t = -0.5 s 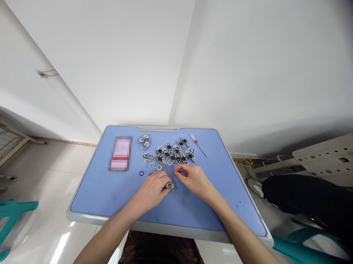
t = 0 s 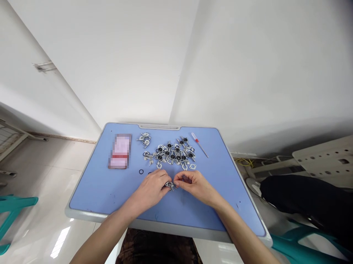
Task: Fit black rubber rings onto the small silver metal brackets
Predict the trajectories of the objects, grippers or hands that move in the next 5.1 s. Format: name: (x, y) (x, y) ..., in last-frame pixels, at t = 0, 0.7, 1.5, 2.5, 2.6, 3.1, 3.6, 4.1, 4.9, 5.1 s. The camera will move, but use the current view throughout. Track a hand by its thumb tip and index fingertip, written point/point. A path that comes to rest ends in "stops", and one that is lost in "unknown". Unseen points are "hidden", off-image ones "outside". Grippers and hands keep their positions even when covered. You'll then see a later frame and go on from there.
right hand: (176, 181)/(175, 186) (175, 182)/(175, 186) (174, 183)/(174, 186) (174, 182)/(174, 185) (174, 182)/(174, 185) (180, 178)/(178, 180) (191, 165)/(185, 169) (185, 175)/(181, 170) (179, 179)/(173, 174) (180, 181)/(172, 174)

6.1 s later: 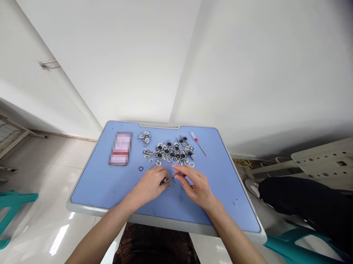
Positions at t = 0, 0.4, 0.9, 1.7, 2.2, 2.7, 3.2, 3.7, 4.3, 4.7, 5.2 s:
small screwdriver with clear and red handle: (178, 175) (178, 176) (178, 176) (192, 171) (184, 169) (173, 166) (186, 163) (185, 163) (189, 164) (188, 163) hidden
left hand: (167, 181)/(170, 181) (167, 181)/(169, 182) (168, 181)/(170, 181) (172, 184)/(164, 177) (164, 184)/(165, 185) (166, 182)/(170, 169) (152, 163)/(158, 159) (150, 160)/(157, 160) (147, 155)/(151, 154) (155, 162)/(161, 162) (156, 162)/(161, 161)
right hand: (179, 176)/(172, 166) (178, 176)/(171, 165) (177, 178)/(170, 168) (191, 163)/(191, 157) (183, 163)/(181, 160) (174, 163)/(173, 161) (192, 155)/(189, 154) (191, 154)/(189, 154) (194, 153)/(191, 153) (185, 158)/(181, 158) (169, 161)/(167, 159)

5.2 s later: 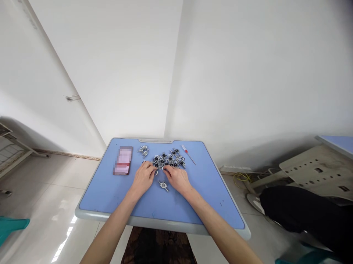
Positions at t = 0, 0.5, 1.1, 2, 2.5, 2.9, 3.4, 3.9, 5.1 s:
small silver metal bracket: (164, 186) (164, 186) (164, 186) (164, 186) (164, 186) (163, 185) (165, 187) (166, 189) (166, 195)
small screwdriver with clear and red handle: hidden hidden (175, 178) (175, 178) (176, 180) (177, 183) (180, 179) (183, 182) (179, 191)
left hand: (154, 170)/(158, 170) (154, 170)/(158, 169) (164, 177)/(166, 177) (165, 175)/(164, 179) (166, 176)/(165, 180) (165, 186)/(169, 179) (166, 189)/(167, 187) (167, 191)/(167, 187) (164, 195)/(167, 192)
right hand: (165, 170)/(164, 169) (166, 170)/(164, 170) (167, 176)/(166, 177) (167, 176)/(165, 175) (167, 176)/(166, 176) (169, 182)/(168, 183) (176, 178)/(174, 181) (177, 180)/(175, 182) (173, 190)/(172, 192)

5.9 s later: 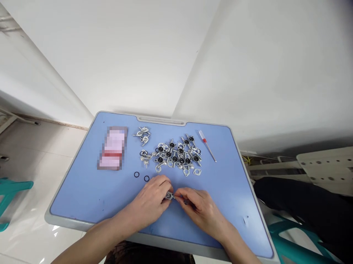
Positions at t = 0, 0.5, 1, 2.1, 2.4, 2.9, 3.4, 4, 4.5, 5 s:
small silver metal bracket: (169, 196) (169, 195) (169, 193) (168, 193) (166, 188) (163, 179) stops
small screwdriver with clear and red handle: (187, 202) (185, 200) (183, 197) (196, 197) (197, 179) (189, 168) (183, 173) (182, 178) (178, 176) (176, 174)
left hand: (166, 195)/(172, 196) (166, 195)/(171, 196) (167, 193)/(170, 194) (167, 193)/(169, 194) (165, 189)/(169, 190) (165, 182)/(169, 181) stops
right hand: (179, 197)/(175, 199) (177, 195)/(174, 197) (178, 193)/(172, 194) (186, 192)/(179, 186) (200, 178)/(190, 170) (193, 162)/(186, 160) (180, 175)/(177, 167) (182, 177)/(177, 171) (175, 177)/(169, 167) (170, 173)/(165, 163)

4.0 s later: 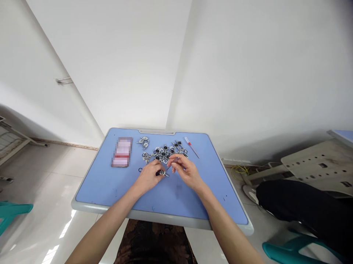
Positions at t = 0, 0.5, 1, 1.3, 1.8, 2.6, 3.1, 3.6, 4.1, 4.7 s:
right hand: (172, 163)/(169, 159) (168, 165)/(164, 159) (165, 163)/(161, 157) (167, 162)/(161, 158) (166, 161)/(161, 155) (167, 162)/(161, 155) (168, 163)/(163, 152) (165, 160)/(161, 150) (166, 157)/(165, 148) (167, 162)/(161, 154)

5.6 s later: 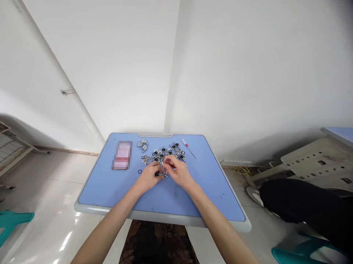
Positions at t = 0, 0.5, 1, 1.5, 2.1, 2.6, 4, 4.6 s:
right hand: (163, 164)/(163, 164) (166, 163)/(160, 157) (166, 164)/(161, 157) (165, 164)/(163, 162) (167, 164)/(162, 159) (165, 164)/(161, 159) (166, 161)/(168, 162) (170, 159)/(171, 158)

